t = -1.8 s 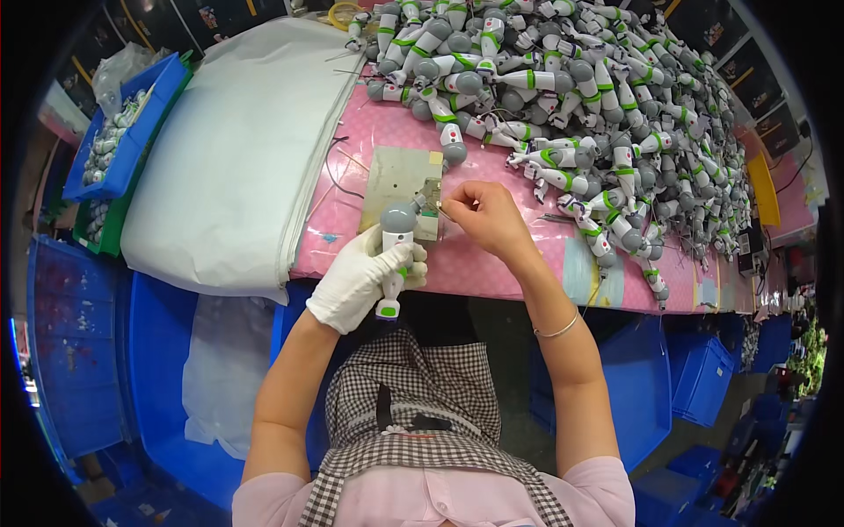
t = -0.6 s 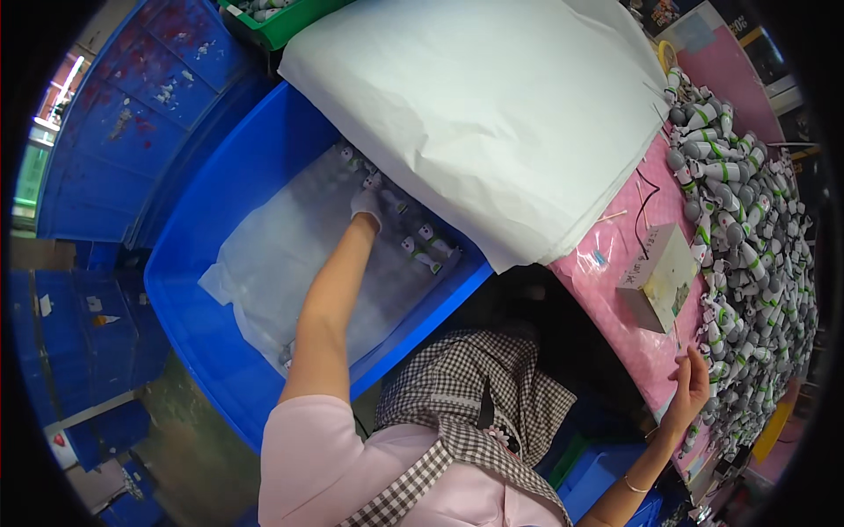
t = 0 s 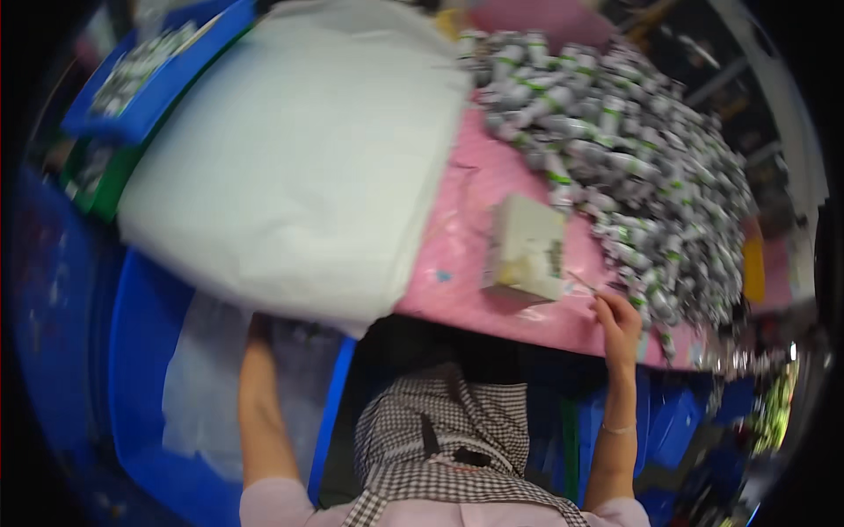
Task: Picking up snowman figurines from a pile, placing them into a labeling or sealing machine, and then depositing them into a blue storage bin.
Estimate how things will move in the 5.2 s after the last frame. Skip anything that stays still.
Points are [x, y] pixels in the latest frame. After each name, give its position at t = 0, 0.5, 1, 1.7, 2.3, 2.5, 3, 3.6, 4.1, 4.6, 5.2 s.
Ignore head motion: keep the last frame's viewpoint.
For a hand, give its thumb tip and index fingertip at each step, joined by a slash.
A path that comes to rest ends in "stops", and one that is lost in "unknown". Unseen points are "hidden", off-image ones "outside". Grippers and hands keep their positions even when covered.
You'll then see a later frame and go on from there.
white and green toy arm with gray ball joint: [558, 180] [557, 174] [618, 182] [533, 340] [515, 352] [522, 359] [524, 359] [523, 359] stops
thin wooden cotton swab: [580, 281] [580, 281] [580, 281] [580, 281] [562, 345] [557, 345] [557, 341] stops
left hand: [264, 295]/[265, 294] [191, 312]/[189, 307] [555, 252]/[570, 214] [565, 341]/[548, 314] [535, 352]/[516, 338] [542, 354]/[524, 344] [544, 349]/[529, 348] [544, 353]/[526, 345] [546, 353]/[526, 346] [539, 350]/[517, 339] [539, 351]/[518, 339]
right hand: [599, 302]/[597, 296] [566, 194]/[582, 183] [615, 206]/[633, 187] [603, 273]/[601, 262] [558, 352]/[565, 345] [551, 351]/[558, 346] [553, 348]/[559, 343] [550, 353]/[557, 348] [549, 356]/[558, 348] [555, 355]/[562, 350] [557, 351]/[562, 345]

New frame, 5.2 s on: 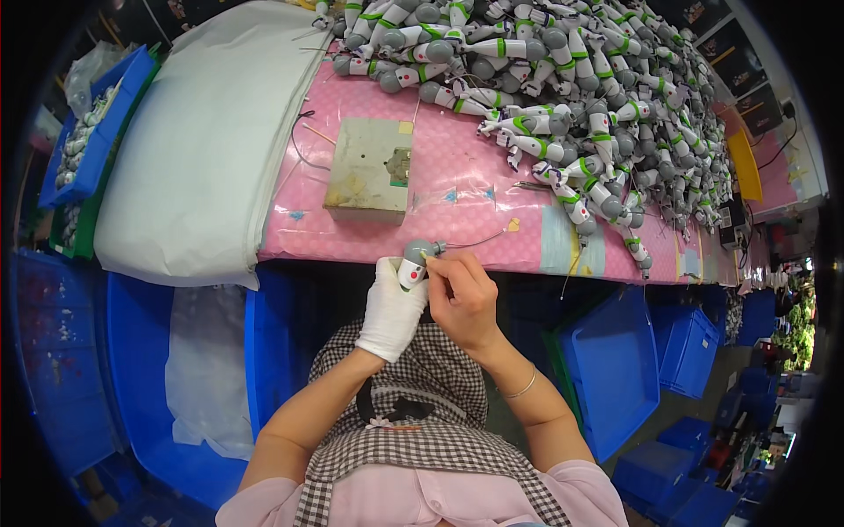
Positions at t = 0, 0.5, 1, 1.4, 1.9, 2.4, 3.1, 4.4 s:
white and green toy arm with gray ball joint: [411, 279] [386, 286] [310, 216] [342, 223] [365, 285] [401, 305] [388, 257] [404, 253]
thin wooden cotton swab: [429, 258] [438, 215] [447, 177] [447, 177] [447, 177] [447, 177] [445, 175] [403, 273]
left hand: [427, 275]/[404, 267] [407, 283]/[400, 266] [273, 198]/[307, 170] [291, 194]/[339, 172] [332, 247]/[366, 255] [411, 288]/[421, 282] [384, 260]/[369, 237] [402, 265]/[383, 242]
right hand: [435, 270]/[434, 261] [524, 224]/[521, 221] [417, 235]/[412, 230] [382, 287]/[387, 258] [469, 206]/[444, 203] [478, 235]/[462, 222] [457, 173]/[466, 166] [407, 286]/[407, 277]

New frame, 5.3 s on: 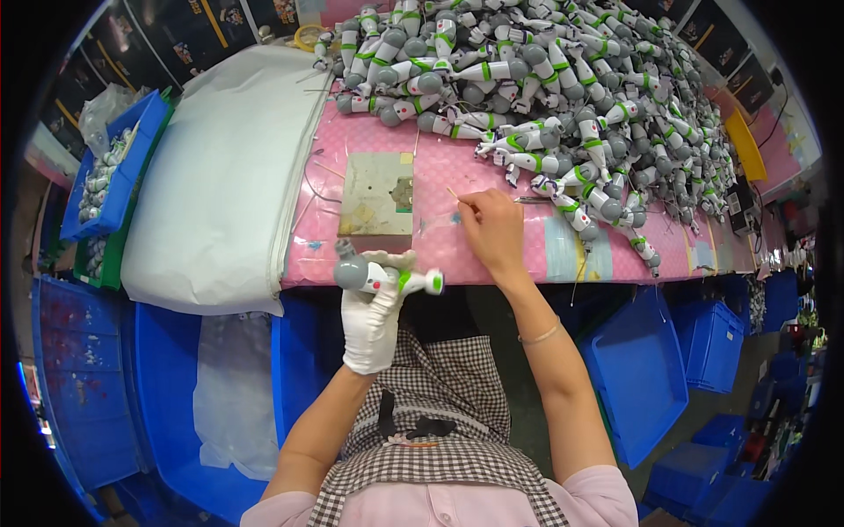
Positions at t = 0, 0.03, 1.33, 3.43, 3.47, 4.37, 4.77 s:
white and green toy arm with gray ball joint: [390, 279] [387, 281] [384, 249] hidden hidden hidden hidden
white and green toy arm with gray ball joint: hidden hidden hidden [358, 244] [360, 240] [379, 266] [390, 284]
left hand: [400, 278]/[387, 258] [392, 276]/[385, 255] [381, 221]/[395, 225] [354, 267]/[313, 210] [377, 263]/[334, 201] [338, 257]/[349, 230] [361, 289]/[353, 257]
right hand: [465, 211]/[464, 205] [465, 203]/[466, 197] [423, 198]/[427, 214] [371, 218]/[382, 200] [359, 234]/[372, 206] [482, 288]/[419, 268] [487, 287]/[429, 279]

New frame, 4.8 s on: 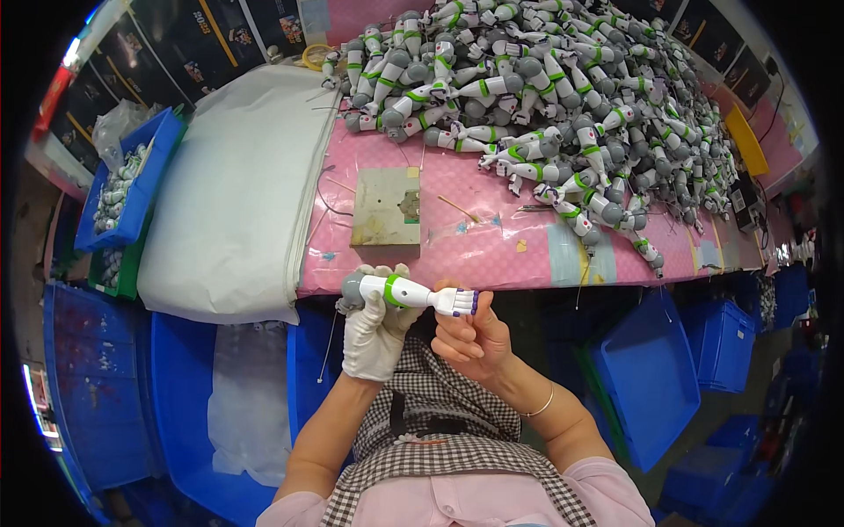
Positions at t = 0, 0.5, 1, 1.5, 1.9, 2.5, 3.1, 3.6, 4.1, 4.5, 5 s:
white and green toy arm with gray ball joint: [401, 291] [407, 274] [405, 276] [405, 274] [353, 260] [375, 257] [370, 262] [399, 281] stops
thin wooden cotton swab: [458, 208] [455, 200] [427, 281] [431, 274] [467, 210] [455, 222] [450, 219] [420, 284] [427, 275] stops
left hand: [374, 296]/[366, 267] [405, 277]/[378, 274] [395, 273]/[389, 270] [395, 273]/[384, 272] [318, 247]/[334, 217] [331, 236]/[379, 224] [351, 249]/[356, 233] [401, 283]/[387, 278] [397, 284]/[386, 280] [399, 284]/[386, 278] [392, 274]/[380, 268]
right hand: [491, 292]/[438, 285] [470, 200]/[478, 199] [429, 291]/[430, 280] [432, 287]/[434, 280] [475, 215]/[474, 205] [413, 328]/[406, 295] [461, 210]/[469, 201] [427, 288]/[429, 281] [431, 284]/[434, 282] [430, 284]/[433, 281] [444, 281]/[445, 279]

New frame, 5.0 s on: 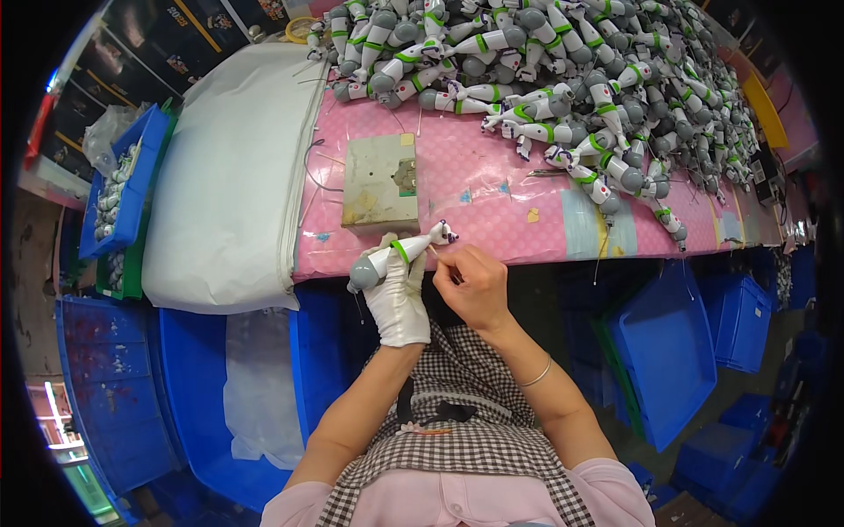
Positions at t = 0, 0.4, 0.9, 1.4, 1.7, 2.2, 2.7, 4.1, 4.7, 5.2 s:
white and green toy arm with gray ball joint: [398, 254] [381, 298] [393, 303] [396, 302] [393, 303] [396, 302] [353, 305] [366, 328] [387, 328] [392, 267]
thin wooden cotton swab: [435, 253] [452, 213] [398, 298] [397, 287] [397, 291] [401, 294] [440, 209] [459, 197] stops
left hand: [392, 251]/[380, 244] [329, 273]/[390, 250] [361, 268]/[403, 281] [361, 268]/[408, 274] [354, 266]/[405, 272] [344, 264]/[406, 272] [323, 285]/[355, 260] [309, 288]/[370, 275] [355, 281]/[420, 280] [406, 247]/[404, 250]
right hand: [449, 256]/[450, 254] [473, 217]/[471, 209] [414, 294]/[407, 289] [419, 293]/[409, 292] [420, 292]/[411, 289] [421, 296]/[411, 292] [458, 209]/[457, 205] [382, 229]/[374, 228] [448, 206]/[434, 201] [436, 183]/[436, 181]

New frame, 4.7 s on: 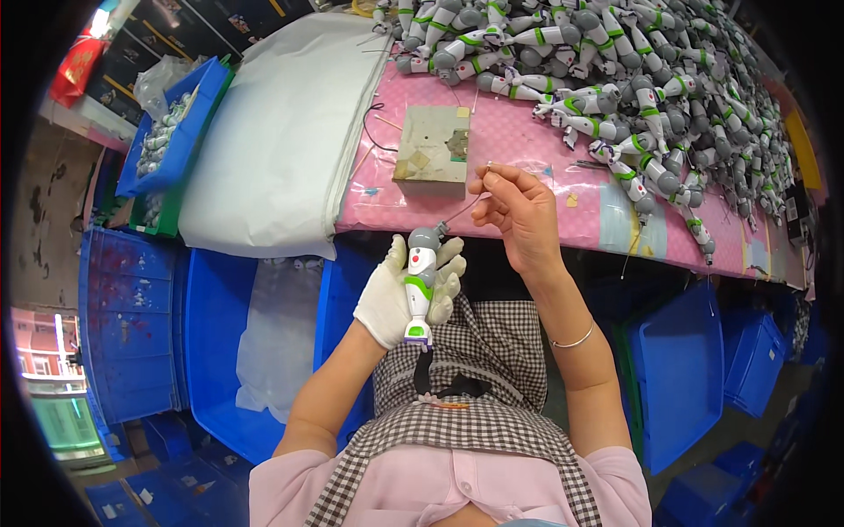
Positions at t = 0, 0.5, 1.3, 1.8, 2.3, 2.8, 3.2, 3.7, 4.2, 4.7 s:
white and green toy arm with gray ball joint: [419, 283] [432, 229] [428, 210] [305, 322] [365, 308] hidden hidden hidden hidden hidden
white and green toy arm with gray ball joint: [580, 105] [580, 105] [580, 105] [600, 68] [620, 25] [482, 145] [404, 178] [383, 202] [420, 259] [427, 203]
left hand: [395, 237]/[457, 245] [449, 209]/[446, 214] [434, 186]/[446, 190] [291, 309]/[294, 312] [357, 298]/[360, 307] [261, 279]/[273, 291] [382, 165]/[393, 156] [340, 173]/[390, 156] [393, 214]/[445, 224] [440, 187]/[445, 186]
right hand: [493, 176]/[480, 169] [483, 158]/[483, 157] [480, 159]/[479, 167] [605, 106]/[592, 95] [601, 38]/[589, 13] [525, 151]/[511, 135] [470, 215]/[451, 188] [432, 271]/[417, 236] [500, 155]/[484, 149] [478, 156]/[480, 154]

